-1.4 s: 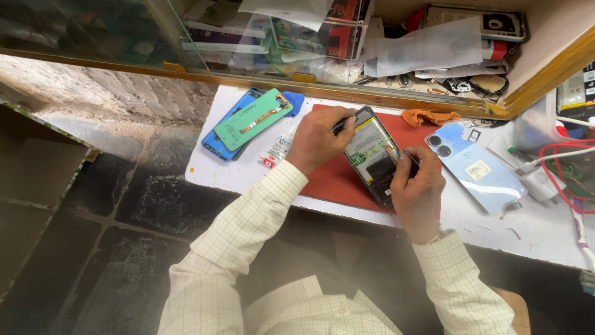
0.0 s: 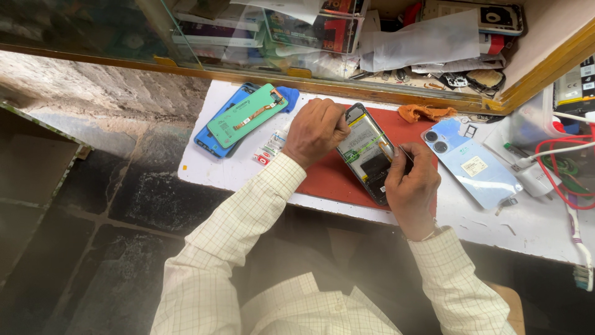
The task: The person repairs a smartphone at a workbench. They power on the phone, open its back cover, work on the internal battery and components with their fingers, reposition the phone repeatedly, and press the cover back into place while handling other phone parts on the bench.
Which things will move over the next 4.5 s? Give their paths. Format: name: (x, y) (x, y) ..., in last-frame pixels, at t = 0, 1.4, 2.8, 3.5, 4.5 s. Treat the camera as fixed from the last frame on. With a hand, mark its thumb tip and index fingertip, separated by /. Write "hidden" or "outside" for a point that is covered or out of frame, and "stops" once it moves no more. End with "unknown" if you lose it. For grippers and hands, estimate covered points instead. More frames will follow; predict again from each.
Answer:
opened blue smartphone with green rubber band: (366, 153) (379, 154) (385, 154) (384, 155) (390, 158)
thin metal scraping tool: (406, 154) (420, 157) (427, 158) (425, 158) (431, 159)
left hand: (345, 121)/(337, 121) (360, 116)/(357, 112) (362, 120)/(365, 116) (359, 121)/(361, 116) (368, 129)/(358, 132)
right hand: (398, 150)/(405, 148) (412, 152)/(419, 151) (419, 154)/(427, 152) (416, 154)/(423, 152) (421, 156)/(429, 154)

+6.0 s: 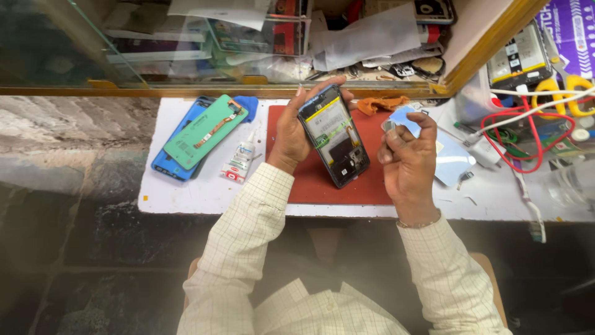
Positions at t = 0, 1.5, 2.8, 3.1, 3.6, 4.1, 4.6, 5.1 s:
opened blue smartphone with green rubber band: (333, 136) (321, 152) (328, 152) (333, 156) (346, 155) (351, 155) stops
left hand: (297, 86)/(339, 78) (296, 117)/(333, 100) (304, 120)/(340, 102) (304, 122)/(339, 104) (305, 113)/(347, 101) (334, 114)/(338, 116) (332, 121)/(348, 108) (343, 111)/(343, 114)
right hand: (392, 135)/(407, 124) (323, 125)/(324, 120) (325, 131)/(327, 123) (333, 127)/(334, 119) (373, 114)/(373, 114) (373, 132)/(375, 129) (382, 127)/(385, 127) (374, 135)/(379, 131)

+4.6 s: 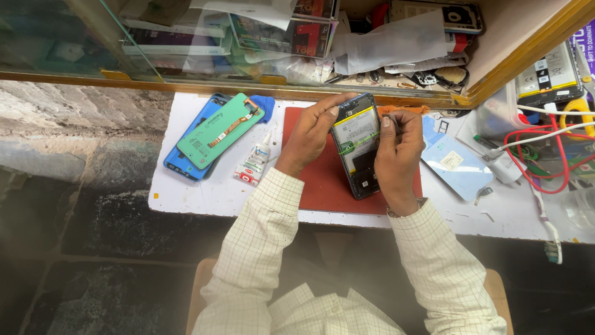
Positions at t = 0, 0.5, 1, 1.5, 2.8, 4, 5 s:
opened blue smartphone with green rubber band: (359, 145) (355, 144) (355, 144) (347, 143) (354, 133) (352, 135) (361, 139)
left hand: (336, 110)/(352, 98) (347, 100)/(347, 104) (314, 89)/(371, 87) (321, 94)/(365, 83) (328, 107)/(365, 93) (330, 112)/(364, 95) (335, 115)/(372, 100)
right hand: (385, 119)/(388, 119) (377, 126)/(381, 123) (383, 117)/(388, 116) (355, 112)/(357, 103) (340, 127)/(342, 117) (344, 126)/(347, 121) (352, 128)/(355, 126)

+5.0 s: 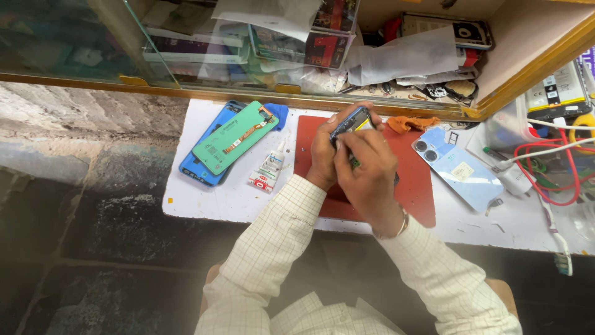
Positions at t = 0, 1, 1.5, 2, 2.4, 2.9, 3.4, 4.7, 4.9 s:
opened blue smartphone with green rubber band: (359, 142) (361, 146) (362, 146) (363, 148) (364, 150) (365, 152) (366, 152) (370, 157) (372, 159)
left hand: (334, 119)/(370, 105) (339, 121)/(372, 108) (340, 122)/(374, 109) (341, 124)/(376, 111) (340, 125)/(375, 113) (342, 126)/(376, 113) (342, 128)/(377, 114) (347, 134)/(382, 123) (347, 135)/(381, 121)
right hand: (350, 131)/(353, 129) (354, 141)/(354, 134) (353, 144)/(355, 138) (353, 145)/(355, 139) (356, 146)/(357, 142) (358, 147)/(359, 142) (362, 145)/(364, 140) (364, 148)/(367, 143) (371, 152)/(373, 152)

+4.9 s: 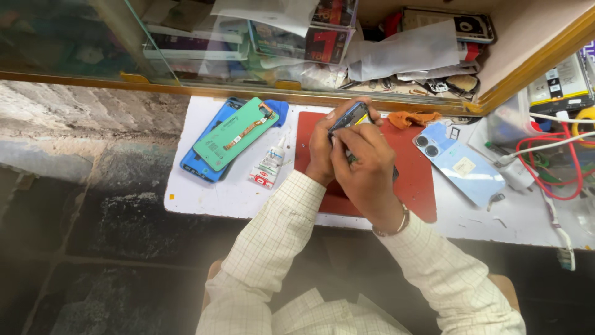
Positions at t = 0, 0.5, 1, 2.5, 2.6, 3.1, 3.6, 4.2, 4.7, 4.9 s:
opened blue smartphone with green rubber band: (356, 139) (357, 139) (358, 139) (373, 157) (374, 157) (387, 148) stops
left hand: (331, 115)/(365, 100) (335, 115)/(368, 101) (335, 115)/(370, 102) (335, 105)/(380, 101) (333, 103)/(379, 100) (358, 111)/(364, 103) (350, 98)/(350, 109) (360, 107)/(354, 106) (355, 107)/(351, 105) (353, 107)/(350, 106)
right hand: (352, 129)/(354, 129) (347, 131)/(350, 124) (350, 128)/(352, 124) (425, 135)/(423, 136) (415, 145)/(414, 146) (422, 145)/(427, 144) stops

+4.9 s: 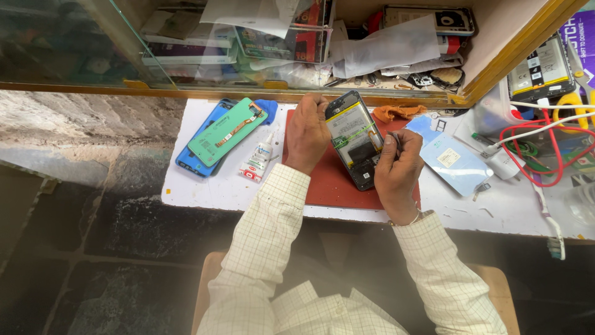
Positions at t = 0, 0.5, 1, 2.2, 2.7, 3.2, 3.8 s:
opened blue smartphone with green rubber band: (356, 140) (355, 140) (358, 139) (360, 138) (358, 138) (354, 141) (435, 164)
left hand: (325, 103)/(323, 103) (323, 104)/(320, 105) (303, 95)/(301, 106) (329, 113)/(321, 117) (312, 107)/(310, 117) (331, 98)/(337, 110) (343, 156)/(314, 116)
right hand: (388, 137)/(393, 136) (388, 136)/(395, 133) (391, 135)/(396, 133) (391, 137)/(398, 134) (391, 134)/(397, 132) (387, 138)/(394, 136) (450, 157)/(451, 159)

